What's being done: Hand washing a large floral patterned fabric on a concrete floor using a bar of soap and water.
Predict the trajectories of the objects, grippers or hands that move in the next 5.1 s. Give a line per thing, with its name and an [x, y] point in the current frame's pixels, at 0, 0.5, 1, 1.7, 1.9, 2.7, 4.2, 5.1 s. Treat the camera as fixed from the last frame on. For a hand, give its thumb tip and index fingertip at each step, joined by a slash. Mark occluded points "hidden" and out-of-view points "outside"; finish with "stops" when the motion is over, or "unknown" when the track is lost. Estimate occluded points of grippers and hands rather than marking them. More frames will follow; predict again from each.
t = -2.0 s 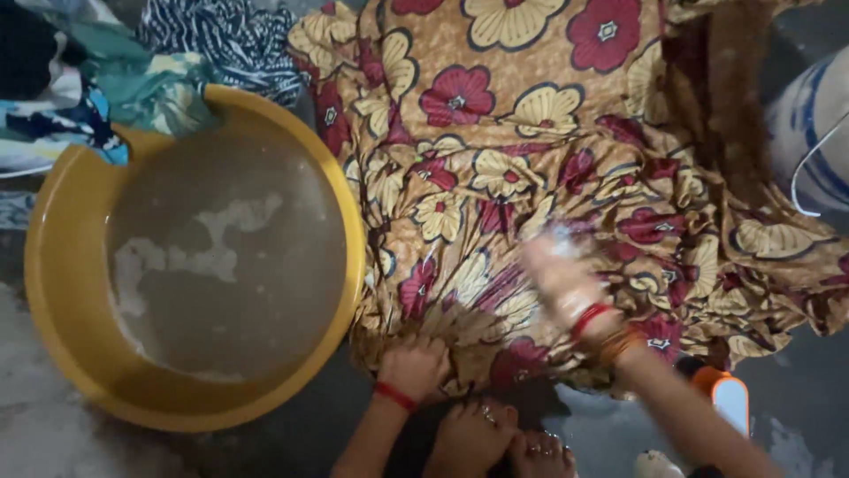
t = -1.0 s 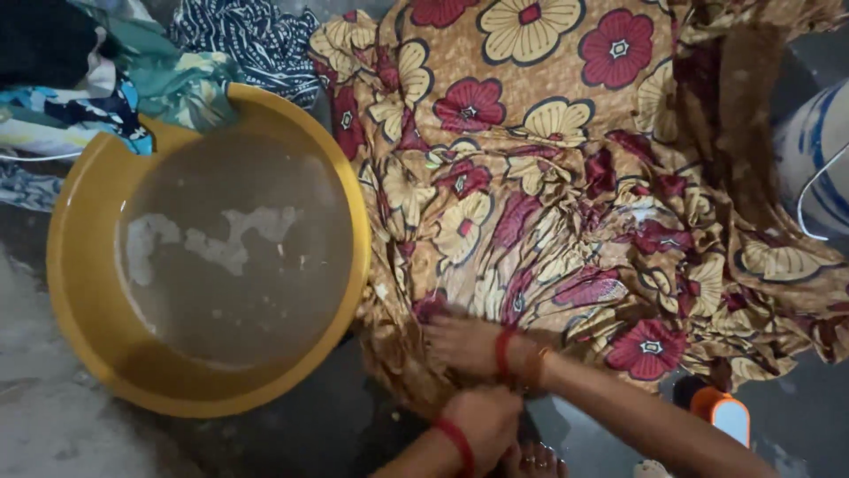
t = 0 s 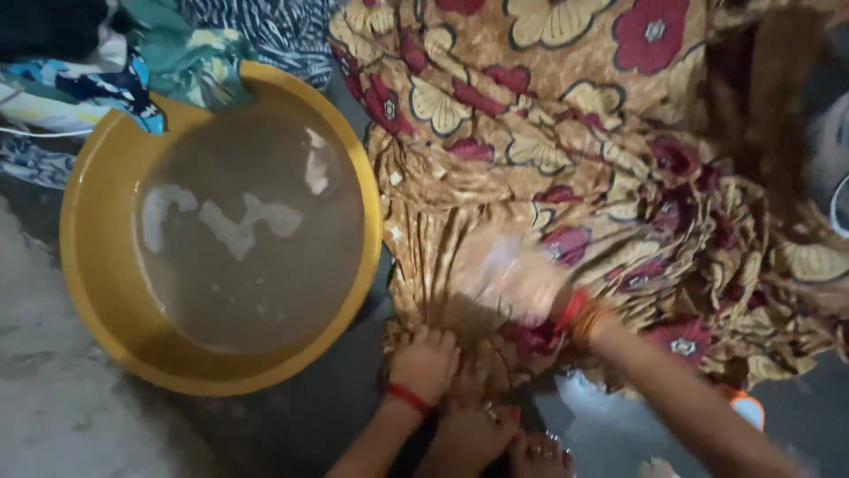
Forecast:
brown floral fabric: [577, 193] [588, 188] [589, 187] [589, 194] [589, 205] [599, 196] [592, 199] [608, 187]
blue soap bar: [501, 260] hidden hidden hidden [524, 192] [498, 314] hidden hidden
left hand: [457, 357]/[446, 351] [451, 363]/[440, 354] [443, 370]/[430, 368] [430, 408]/[421, 397] [432, 401]/[427, 391] [456, 368]/[453, 369] [439, 327]/[438, 325] [486, 255]/[489, 242]
right hand: [539, 263]/[531, 251] [472, 317]/[451, 296] [465, 288]/[455, 276] [451, 256]/[443, 247] [492, 241]/[476, 217] [520, 291]/[504, 284] [629, 217]/[624, 193] [482, 276]/[475, 244]

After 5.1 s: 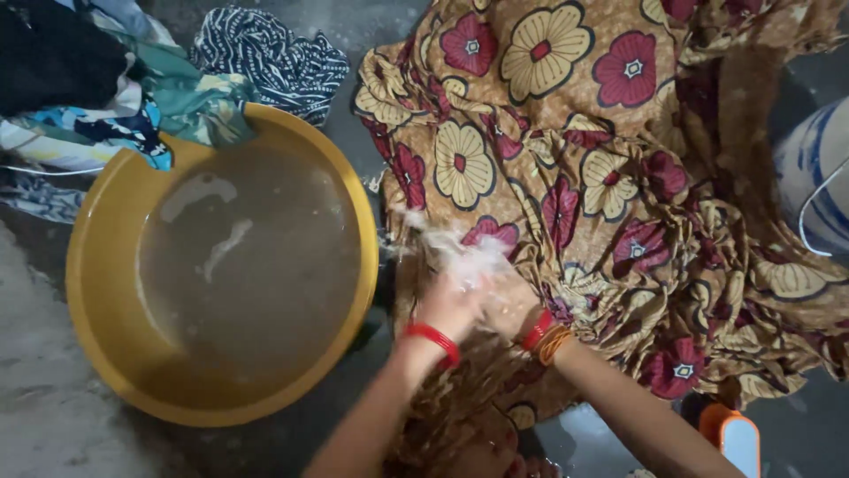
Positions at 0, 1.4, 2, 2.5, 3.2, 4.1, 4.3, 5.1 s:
brown floral fabric: [584, 212] [564, 229] [568, 221] [576, 199] [585, 206] [580, 208] [578, 217] [586, 214]
blue soap bar: hidden [555, 214] [483, 254] [483, 207] hidden [473, 252] [571, 186] [530, 242]
left hand: [472, 281]/[475, 268] [434, 395]/[427, 380] [435, 402]/[424, 380] [487, 402]/[481, 401] [408, 341]/[425, 310] [422, 375]/[423, 361] [422, 377]/[418, 370] [452, 358]/[448, 340]
right hand: [470, 301]/[462, 270] [526, 240]/[518, 219] [478, 280]/[464, 251] [461, 232]/[469, 202] [520, 253]/[520, 254] [476, 261]/[469, 249] [546, 195]/[560, 161] [529, 269]/[527, 257]

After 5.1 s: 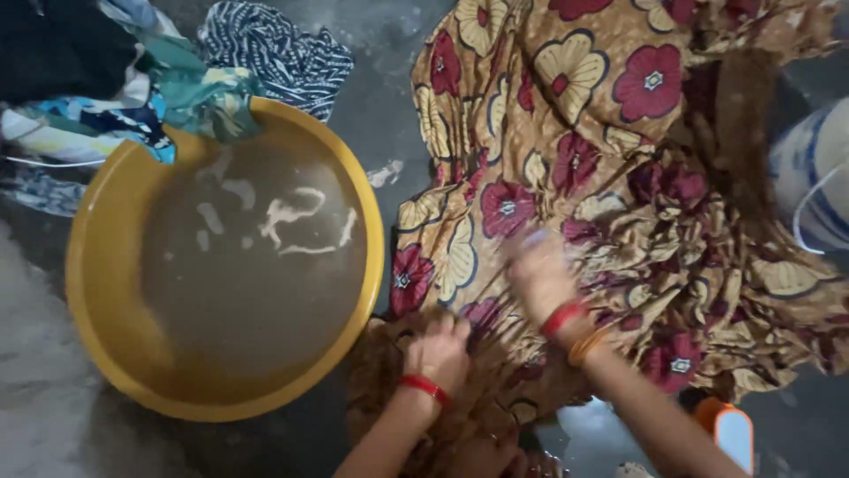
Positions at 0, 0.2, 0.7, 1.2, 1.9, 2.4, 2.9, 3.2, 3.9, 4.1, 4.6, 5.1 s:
brown floral fabric: [590, 219] [591, 225] [586, 220] [586, 230] [576, 225] [581, 227] [573, 230] [576, 233] [576, 228] [590, 223] [589, 232] [587, 235]
blue soap bar: [533, 247] [475, 312] hidden hidden [527, 264] [467, 264] [470, 228] [452, 302] hidden hidden hidden [535, 224]
left hand: [456, 361]/[451, 343] [440, 347]/[435, 336] [447, 400]/[442, 402] [448, 418]/[434, 403] [458, 360]/[447, 338] [452, 389]/[438, 373] [439, 390]/[436, 390] [494, 460]/[481, 455] [435, 335]/[436, 327] [433, 356]/[431, 364] [434, 350]/[433, 327] [474, 351]/[484, 345]
right hand: [532, 273]/[530, 262] [480, 304]/[466, 284] [444, 317]/[435, 308] [496, 271]/[483, 250] [510, 277]/[509, 274] [470, 271]/[474, 235] [465, 240]/[466, 220] [463, 295]/[454, 280] [612, 227]/[620, 211] [469, 294]/[467, 285] [552, 226]/[549, 198] [533, 218]/[524, 209]

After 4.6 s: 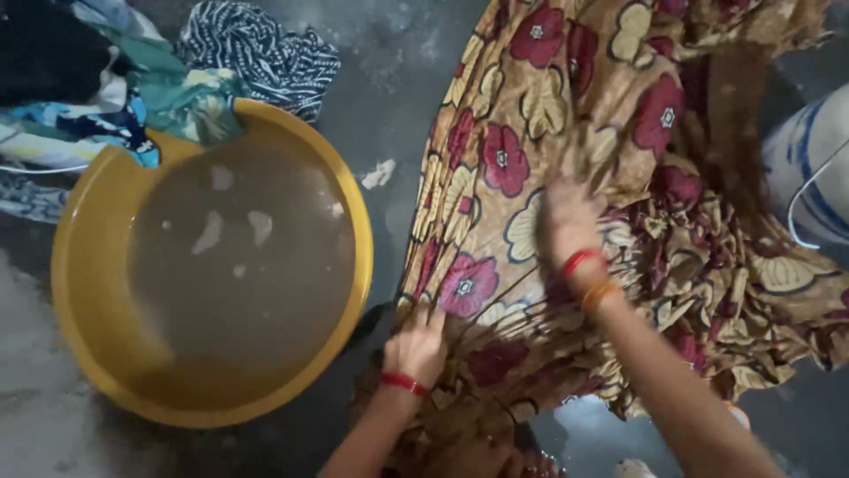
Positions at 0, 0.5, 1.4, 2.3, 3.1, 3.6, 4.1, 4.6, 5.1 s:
brown floral fabric: [590, 219] [588, 222] [588, 224] [578, 224] [581, 218] [586, 219] [580, 235] [588, 240] [589, 234]
blue soap bar: hidden [535, 212] [447, 288] hidden hidden [518, 272] [481, 274] [447, 276] [435, 296]
left hand: [435, 342]/[433, 318] [474, 343]/[484, 337] [432, 367]/[418, 372] [417, 364]/[403, 372] [413, 326]/[424, 308] [447, 337]/[441, 315] [435, 343]/[434, 330] [432, 386]/[417, 384] [438, 382]/[422, 380]
right hand: [552, 213]/[549, 185] [532, 206]/[523, 197] [448, 289]/[440, 275] [501, 191]/[501, 158] [584, 218]/[595, 188] [523, 263]/[512, 242] [554, 192]/[567, 170] [441, 298]/[428, 248] [435, 307]/[425, 273]

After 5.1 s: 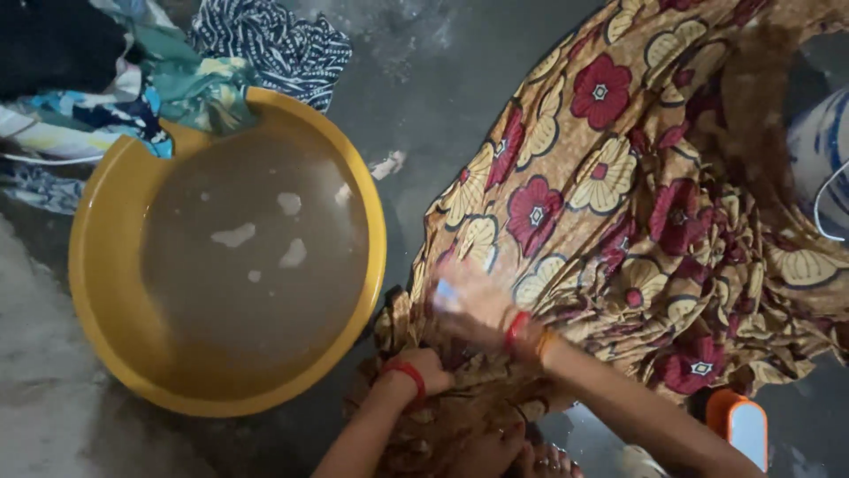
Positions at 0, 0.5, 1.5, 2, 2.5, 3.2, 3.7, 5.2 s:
brown floral fabric: [604, 232] [604, 240] [570, 211] [573, 219] [560, 220] [566, 225] [570, 230] [567, 219]
blue soap bar: [447, 293] [603, 178] [692, 228] [582, 255] [595, 242] hidden hidden hidden
left hand: [449, 380]/[432, 377] [444, 351]/[431, 342] [376, 88]/[367, 85] [485, 306]/[487, 294] [416, 318]/[408, 310] [460, 295]/[457, 290] [416, 299]/[412, 292] [444, 276]/[441, 267]
right hand: [446, 305]/[437, 271] [585, 188]/[616, 160] [715, 212]/[699, 193] [577, 242]/[583, 223] [588, 223]/[593, 188] [611, 227]/[618, 201] [621, 217]/[630, 188] [540, 247]/[545, 223]

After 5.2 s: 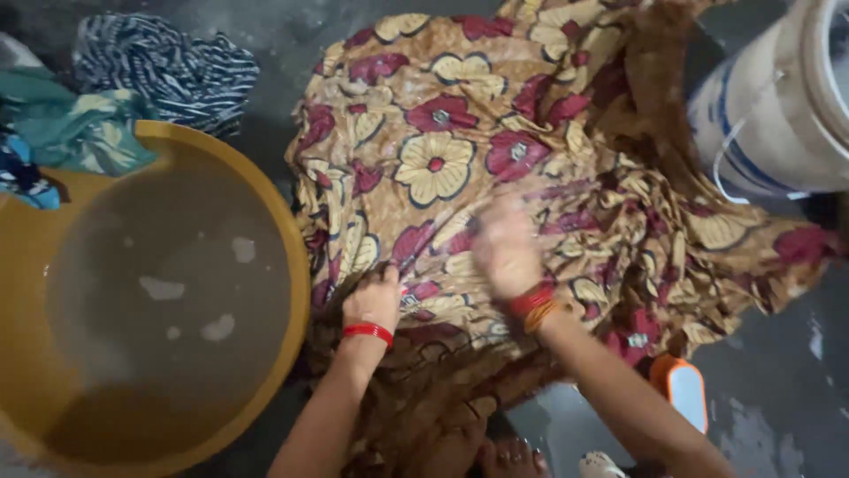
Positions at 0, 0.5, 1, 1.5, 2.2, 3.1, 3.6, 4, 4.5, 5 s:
brown floral fabric: [504, 212] [503, 220] [503, 214] [489, 216] [493, 212] [486, 208] [485, 217] [493, 204] [500, 212] [494, 217]
blue soap bar: hidden [597, 217] [511, 273] [536, 262] [568, 247] hidden hidden hidden hidden hidden
left hand: [391, 285]/[388, 276] [402, 293]/[396, 285] [296, 136]/[292, 142] [463, 328]/[463, 315] [419, 338]/[406, 339] [411, 321]/[405, 315] [429, 337]/[409, 333] [381, 329]/[371, 334] [397, 318]/[402, 299] [391, 311]/[394, 306]
right hand: [478, 244]/[480, 220] [582, 235]/[589, 202] [519, 286]/[507, 260] [558, 193]/[590, 173] [508, 237]/[531, 203] [556, 196]/[564, 178] [497, 217]/[489, 197] [470, 305]/[459, 286] [524, 297]/[524, 275] [597, 278]/[611, 246]

